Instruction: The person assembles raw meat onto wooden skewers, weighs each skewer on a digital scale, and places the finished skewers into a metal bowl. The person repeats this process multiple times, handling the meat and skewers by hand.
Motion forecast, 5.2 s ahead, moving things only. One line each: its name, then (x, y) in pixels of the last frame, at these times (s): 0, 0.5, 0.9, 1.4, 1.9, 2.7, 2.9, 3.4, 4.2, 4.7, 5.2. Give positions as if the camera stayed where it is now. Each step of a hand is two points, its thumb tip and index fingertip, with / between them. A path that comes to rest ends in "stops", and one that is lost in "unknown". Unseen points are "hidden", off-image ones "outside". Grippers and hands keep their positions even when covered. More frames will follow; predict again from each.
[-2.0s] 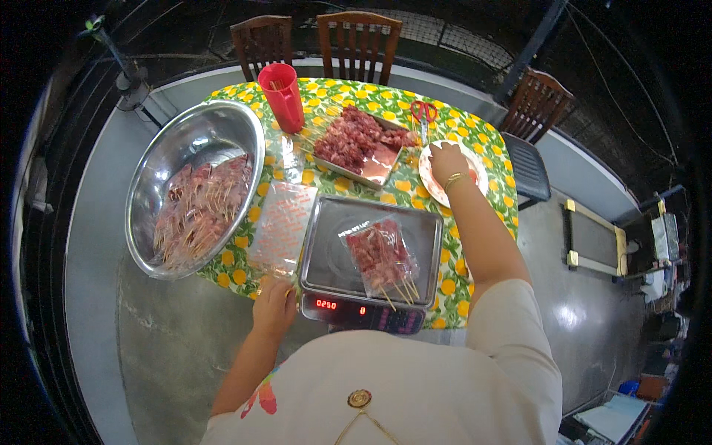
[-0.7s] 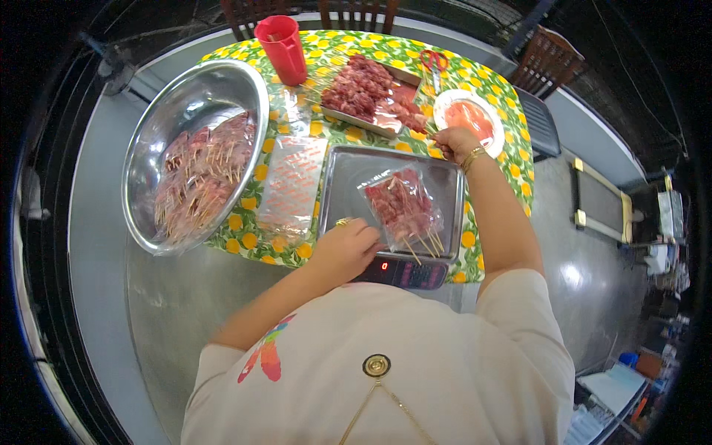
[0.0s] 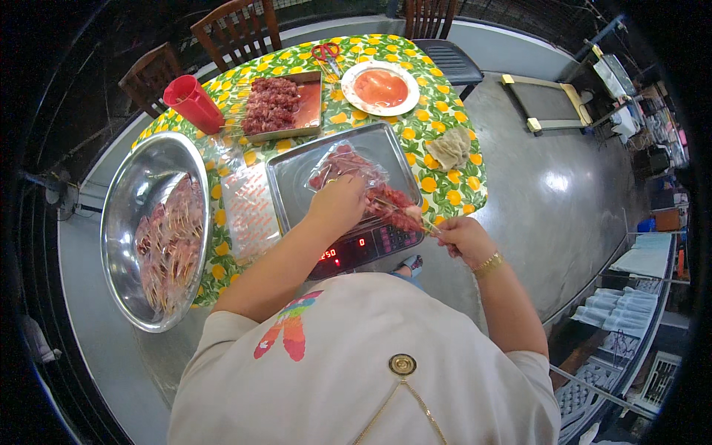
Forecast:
clear plastic bag of meat skewers: (345, 167) (352, 174) (357, 182) (357, 182) (357, 182) (351, 169) (343, 169) (344, 170) (349, 176) stops
bunch of raw meat skewers: (394, 208) (360, 180) hidden hidden hidden hidden hidden hidden hidden hidden hidden
single raw meat skewer: hidden hidden hidden hidden hidden (403, 138) (411, 183) (377, 194) (355, 179) hidden hidden
left hand: (364, 194)/(359, 190) (342, 204)/(345, 195) (253, 218)/(250, 217) (248, 315)/(248, 317) (264, 355)/(265, 356) (365, 212)/(358, 203) (366, 206)/(359, 199) (359, 202)/(353, 198) (261, 217)/(258, 212) (264, 218)/(262, 213) (299, 206)/(293, 201)
right hand: (437, 234)/(434, 234) (387, 203)/(392, 200) (422, 167)/(425, 171) (253, 115)/(256, 113) (241, 117)/(244, 115) (468, 151)/(466, 149) (478, 195)/(478, 193) (417, 210)/(418, 209) (395, 199)/(398, 200) (410, 203)/(416, 201) (409, 200)/(412, 199)

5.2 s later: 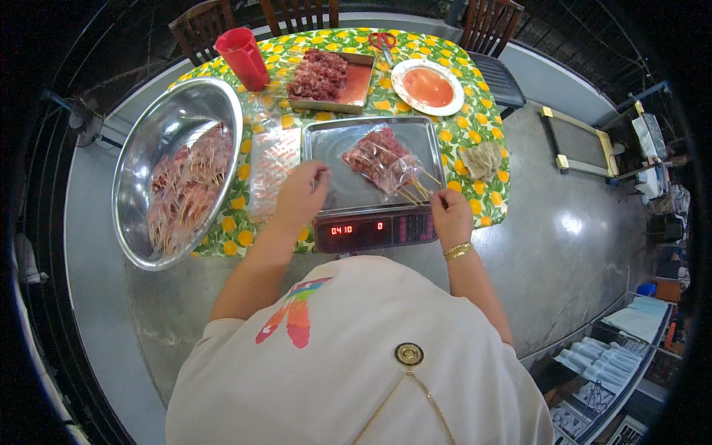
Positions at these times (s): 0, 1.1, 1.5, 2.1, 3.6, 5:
clear plastic bag of meat skewers: (382, 159) (374, 151) (386, 158) (390, 158) (393, 177) (396, 177)
left hand: (329, 175)/(324, 169) (356, 136)/(344, 140) (356, 134)/(347, 127) (346, 124)/(344, 122) (392, 171)/(389, 151) (387, 153)/(389, 147)
right hand: (434, 197)/(437, 197) (400, 139)/(403, 137) (428, 118)/(429, 113) (445, 126)/(438, 127) (404, 158)/(401, 147) (430, 140)/(425, 123)

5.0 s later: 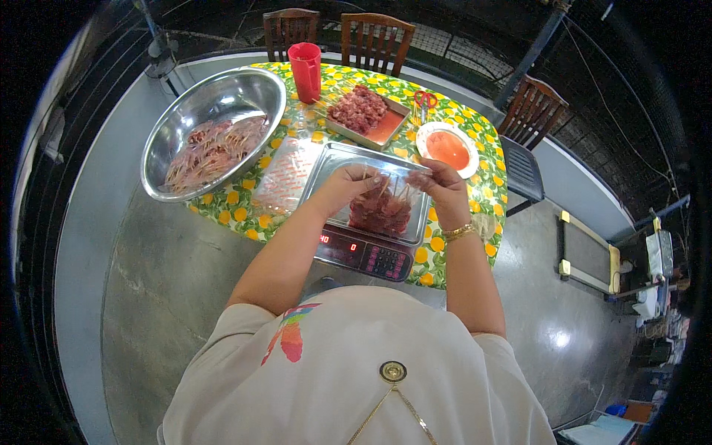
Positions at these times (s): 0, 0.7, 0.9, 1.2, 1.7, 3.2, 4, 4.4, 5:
clear plastic bag of meat skewers: (382, 207) (375, 211) (372, 211) (377, 213) (355, 215) (225, 124) hidden hidden hidden
left hand: (379, 180)/(384, 178) (378, 175)/(390, 171) (383, 176)/(394, 173) (379, 177)/(390, 178) (367, 181)/(377, 177) (140, 196)/(154, 194) (261, 176)/(280, 193) (378, 310)/(384, 325) (371, 239)/(374, 245)
right hand: (418, 179)/(419, 164) (430, 199)/(429, 195) (420, 213)/(411, 213) (452, 194)/(445, 189) (385, 190)/(387, 170) (235, 138)/(235, 135) (391, 305)/(404, 273) (426, 421)/(440, 400) (432, 349)/(437, 342)

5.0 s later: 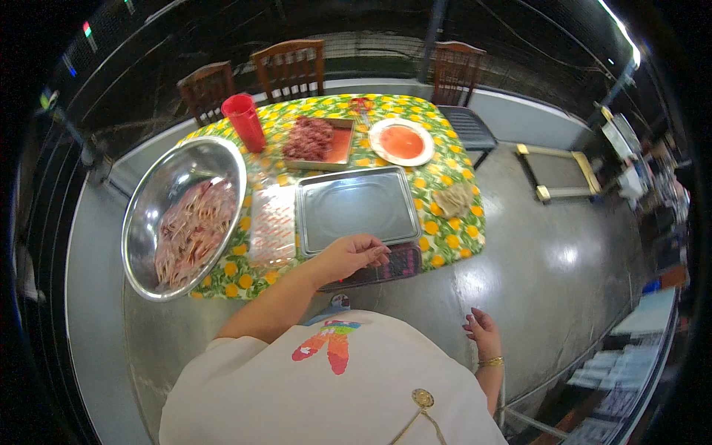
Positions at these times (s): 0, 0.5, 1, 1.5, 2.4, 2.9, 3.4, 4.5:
clear plastic bag: hidden hidden hidden hidden (272, 227) (273, 224) (286, 201) (381, 199)
left hand: (382, 250)/(386, 254) (286, 281)/(278, 284) (271, 260)/(273, 263) (280, 264)/(280, 251) (282, 266)/(282, 258) (288, 257)/(282, 252) (287, 206)/(290, 206) (390, 220)/(379, 189)
right hand: (470, 316)/(471, 309) (435, 238)/(435, 234) (426, 212)/(424, 209) (438, 222)/(435, 218) (410, 223)/(405, 217) (417, 224)/(412, 218) (359, 201)/(351, 171) (393, 184)/(405, 202)

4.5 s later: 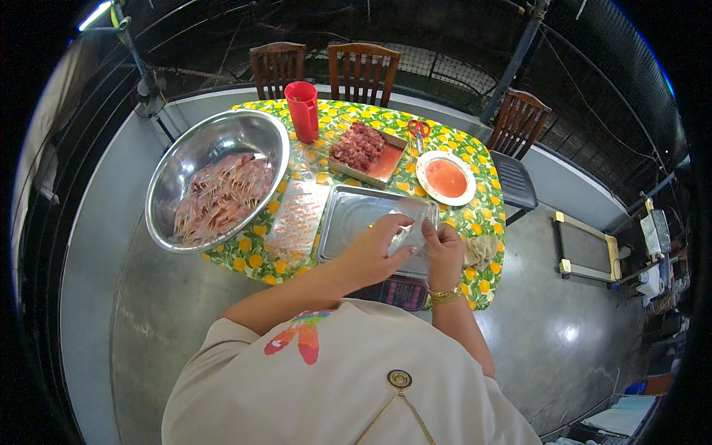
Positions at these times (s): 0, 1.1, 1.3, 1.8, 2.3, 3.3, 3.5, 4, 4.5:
clear plastic bag: (407, 231) (397, 231) (402, 225) (386, 236) (391, 224) (412, 214) (430, 230) (435, 236) (461, 243)
left hand: (409, 255)/(408, 222) (379, 237)/(385, 210) (390, 221)/(393, 207) (371, 219)/(373, 214) (379, 230)/(381, 225) (383, 228)/(387, 225) (397, 252)/(410, 247) (421, 231)/(439, 213) (446, 271)/(471, 259)
right hand: (424, 221)/(429, 241) (399, 241)/(410, 217) (411, 233)/(416, 210) (392, 240)/(393, 236) (411, 227)/(412, 226) (431, 226)/(441, 213) (451, 223)/(461, 211) (435, 256)/(451, 235) (439, 258)/(446, 236)

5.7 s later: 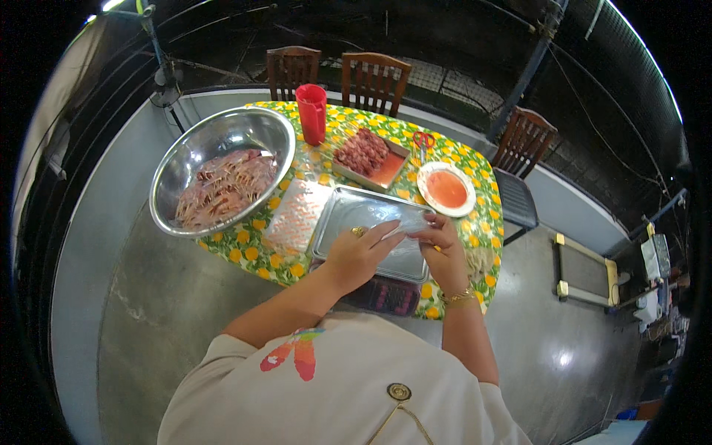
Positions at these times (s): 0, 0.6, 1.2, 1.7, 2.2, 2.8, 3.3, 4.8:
clear plastic bag: (403, 227) (344, 210) (342, 206) (346, 214) (351, 220) (347, 220) (343, 222) (370, 216)
bunch of raw meat skewers: hidden hidden hidden hidden hidden (386, 175) (383, 173) (383, 229)
left hand: (380, 247)/(396, 240) (328, 237)/(333, 228) (323, 236)/(335, 221) (329, 245)/(342, 233) (337, 249)/(347, 240) (328, 243)/(337, 236) (322, 245)/(335, 237) (361, 244)/(381, 223)
right hand: (423, 244)/(411, 230) (343, 148)/(345, 149) (358, 176)/(360, 179) (387, 194)/(387, 195) (364, 168)/(368, 172) (360, 174)/(358, 178) (364, 171)/(367, 169) (394, 254)/(387, 256)

